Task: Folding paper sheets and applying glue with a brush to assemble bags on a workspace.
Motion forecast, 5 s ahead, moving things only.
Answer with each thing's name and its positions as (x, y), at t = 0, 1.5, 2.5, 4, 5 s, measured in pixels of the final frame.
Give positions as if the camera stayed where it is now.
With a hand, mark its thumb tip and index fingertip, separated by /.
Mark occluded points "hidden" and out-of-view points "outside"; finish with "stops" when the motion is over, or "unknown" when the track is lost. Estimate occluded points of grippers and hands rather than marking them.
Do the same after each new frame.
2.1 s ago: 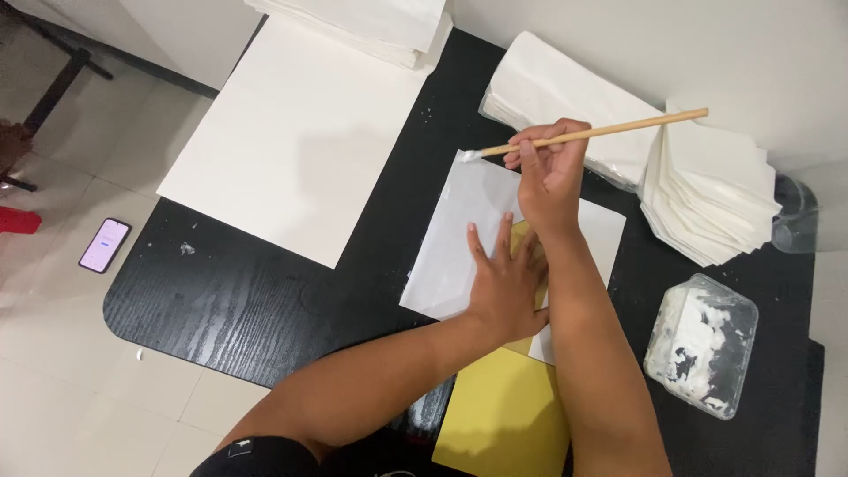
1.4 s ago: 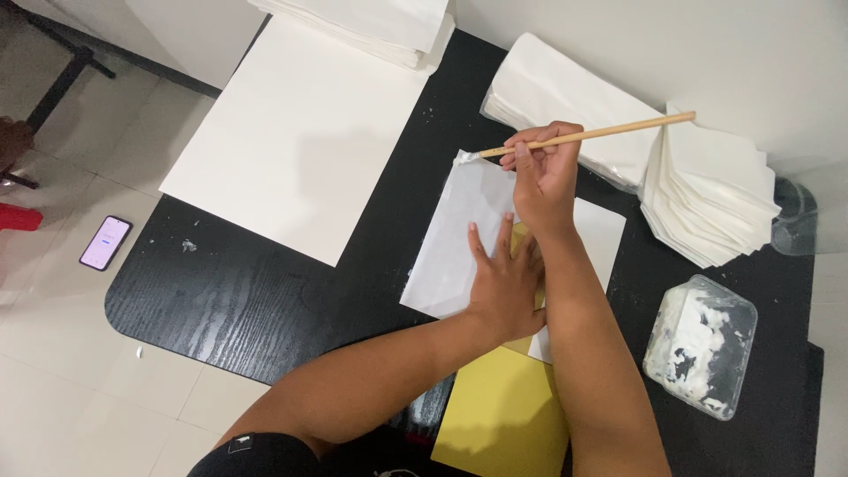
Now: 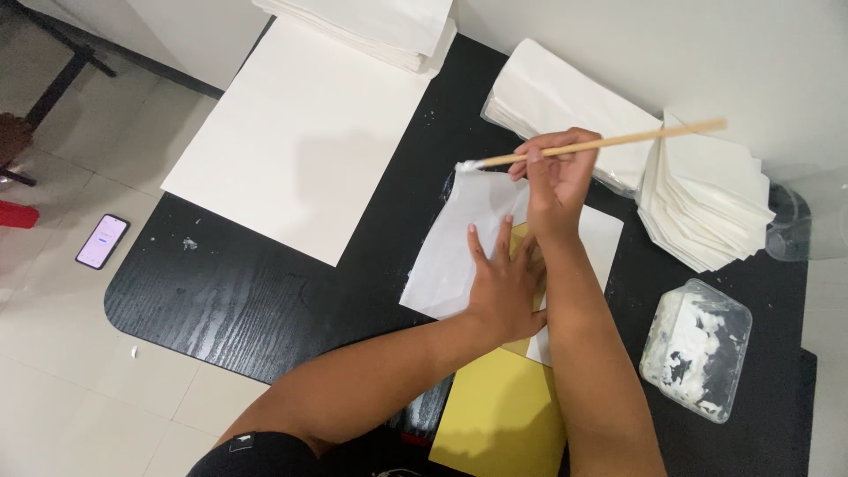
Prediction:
long wooden glue brush: (592, 144) (567, 135) (572, 142) (551, 165) outside
left hand: (553, 309)/(547, 254) (555, 310)/(548, 256) (547, 309)/(545, 250) (553, 311)/(541, 252) (561, 321)/(566, 262)
right hand: (535, 147)/(554, 142) (520, 149)/(537, 137) (530, 149)/(547, 144) (495, 182)/(505, 182) (789, 345)/(838, 334)

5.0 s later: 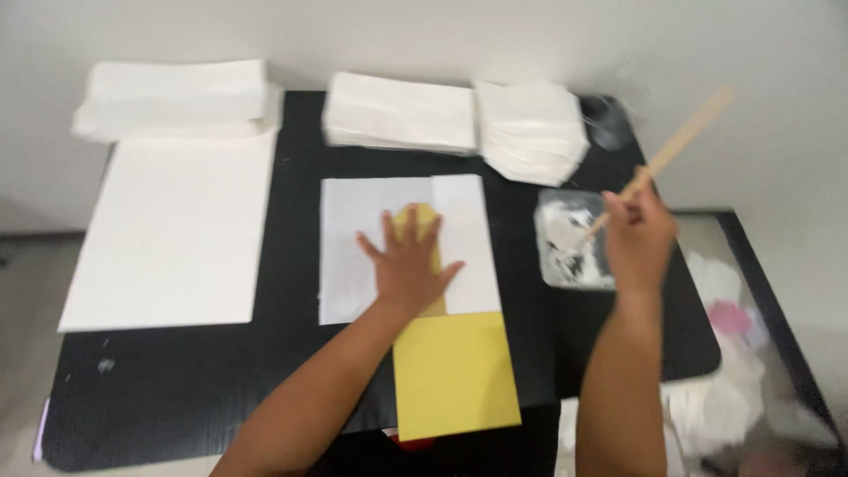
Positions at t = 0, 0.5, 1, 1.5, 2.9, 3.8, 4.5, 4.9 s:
long wooden glue brush: (656, 164) (604, 183) (594, 192) stops
white paper sheet (bag): (408, 248) (408, 248) (408, 248) (408, 248) (397, 242) (419, 241) (432, 237) (435, 239)
left hand: (457, 266)/(438, 218) (458, 258)/(437, 213) (454, 255)/(434, 213) (378, 189)/(354, 168) (338, 208)/(310, 168) (377, 308)/(314, 268) (398, 296)/(369, 258) (433, 298)/(406, 249)
right hand: (609, 195)/(634, 169) (575, 205)/(616, 182) (451, 222)/(445, 197) (447, 228)/(446, 200) (450, 229)/(447, 201) (453, 227)/(446, 199) (461, 235)/(447, 199) (467, 238)/(450, 195)

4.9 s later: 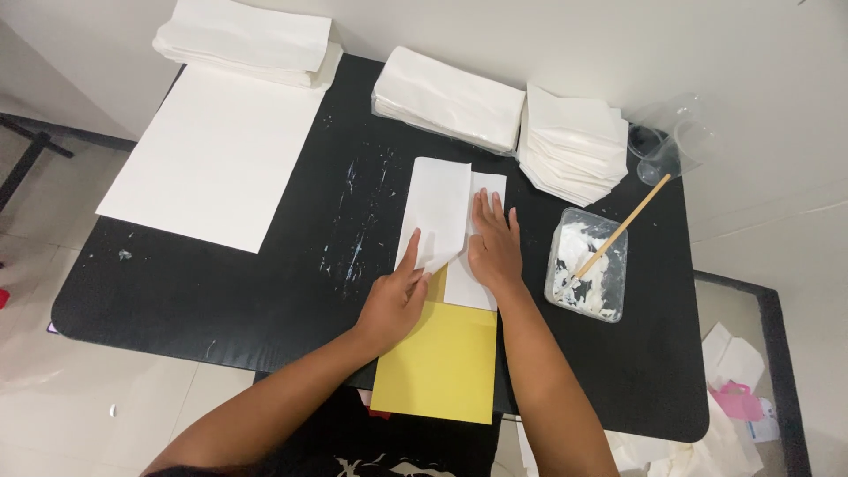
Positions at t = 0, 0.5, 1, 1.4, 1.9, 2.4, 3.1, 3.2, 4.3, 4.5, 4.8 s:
left hand: (426, 282)/(415, 229) (439, 298)/(446, 256) (451, 340)/(457, 298) (461, 312)/(465, 275) (471, 220)/(478, 195) (460, 282)/(471, 244) (444, 304)/(453, 262) (454, 254)/(465, 221) (474, 196)/(473, 170) (466, 230)/(470, 196) (430, 341)/(446, 303)
right hand: (480, 241)/(475, 196) (482, 240)/(478, 195) (482, 240)/(477, 194) (477, 220)/(478, 194) (483, 218)/(481, 193) (478, 215)/(483, 191) (475, 221)/(484, 195) stops

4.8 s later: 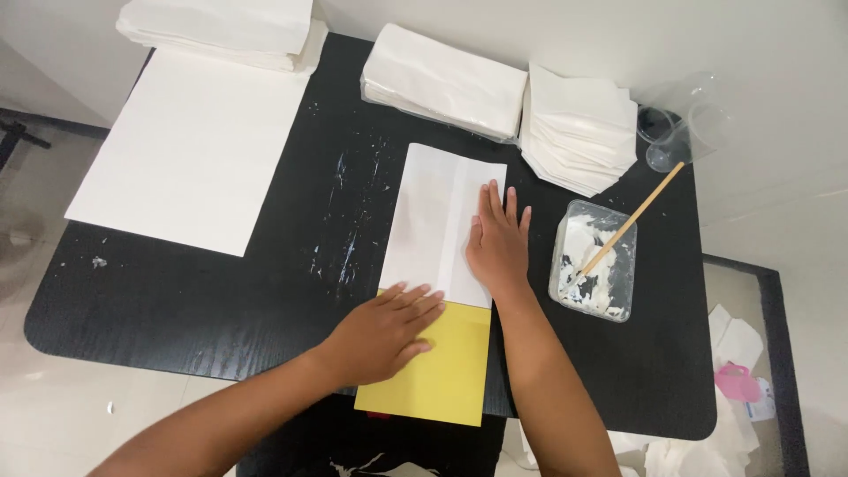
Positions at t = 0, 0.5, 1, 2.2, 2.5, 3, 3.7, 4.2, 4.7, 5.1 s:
white paper sheet (bag): (445, 227) (435, 218) (439, 211) (436, 216) stops
left hand: (427, 349)/(444, 307) (411, 239)/(412, 214) (424, 182)/(416, 162) (424, 175)/(426, 161) (426, 184)/(435, 170) (436, 204)/(441, 190) (431, 241)/(443, 223) (413, 229)/(410, 232) (454, 205)/(468, 168) (448, 233)/(470, 168)
right hand: (477, 220)/(483, 189) (468, 206)/(474, 187) (462, 191)/(477, 176) (463, 187)/(475, 173) (466, 194)/(470, 182) (471, 206)/(459, 186) (456, 203)/(458, 181) (427, 219)/(460, 183) (425, 222)/(461, 184) (425, 231)/(462, 183)

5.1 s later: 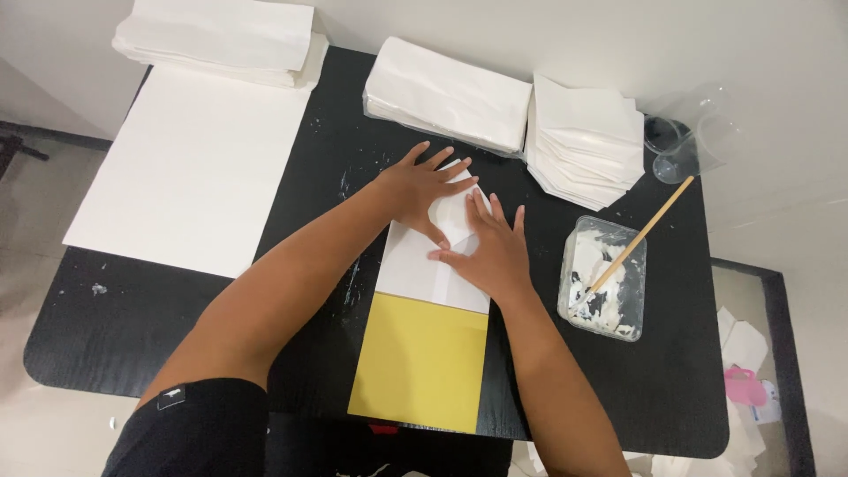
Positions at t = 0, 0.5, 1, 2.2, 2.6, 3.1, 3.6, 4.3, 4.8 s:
left hand: (454, 250)/(474, 182) (447, 260)/(475, 178) (446, 259)/(472, 167) (422, 268)/(422, 261) (456, 218)/(463, 167) (455, 242)/(473, 174) (436, 290)/(454, 245) (421, 233)/(430, 214) (421, 232)/(429, 217)
right hand: (430, 248)/(466, 198) (480, 215)/(507, 184) (450, 230)/(489, 187) (434, 241)/(437, 205) (431, 247)/(455, 193) (477, 216)/(490, 187) (477, 215)/(492, 187) (449, 247)/(436, 228) (441, 244)/(436, 247)

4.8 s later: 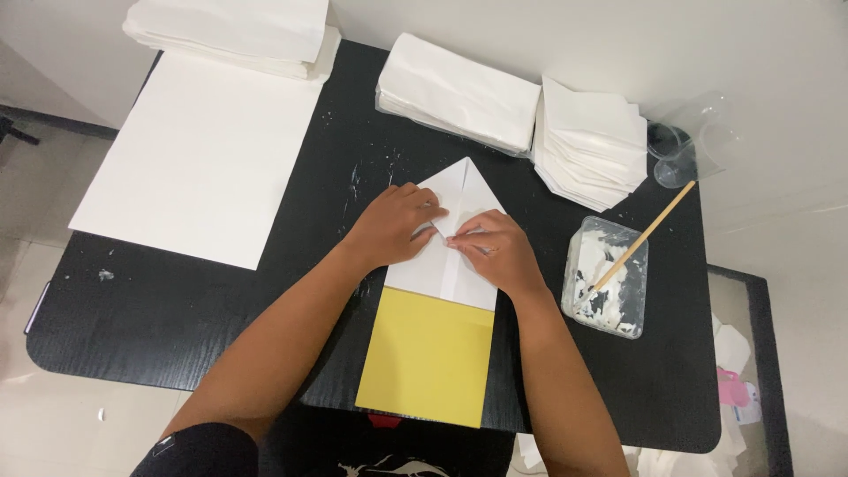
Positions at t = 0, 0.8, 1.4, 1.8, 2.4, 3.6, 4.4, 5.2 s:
white paper sheet (bag): (450, 235) (447, 253) (447, 253) (445, 251) (449, 261) (463, 247) (437, 291) (437, 294)
yellow cardboard template: (435, 327) (435, 327) (435, 327) (426, 349) (428, 362) (458, 353) (460, 389) (458, 390)
left hand: (433, 230)/(442, 216) (446, 232)/(446, 223) (443, 231)/(442, 205) (441, 231)/(431, 191) (448, 240)/(436, 200) (448, 234)/(444, 193) (447, 229)/(435, 225) (442, 224)/(446, 222)
right hand: (453, 243)/(449, 245) (464, 222)/(461, 216) (479, 230)/(496, 225) (475, 223)/(495, 213) (459, 231)/(482, 216) (467, 232)/(506, 182) (435, 256)/(455, 202) (434, 253)/(456, 204)

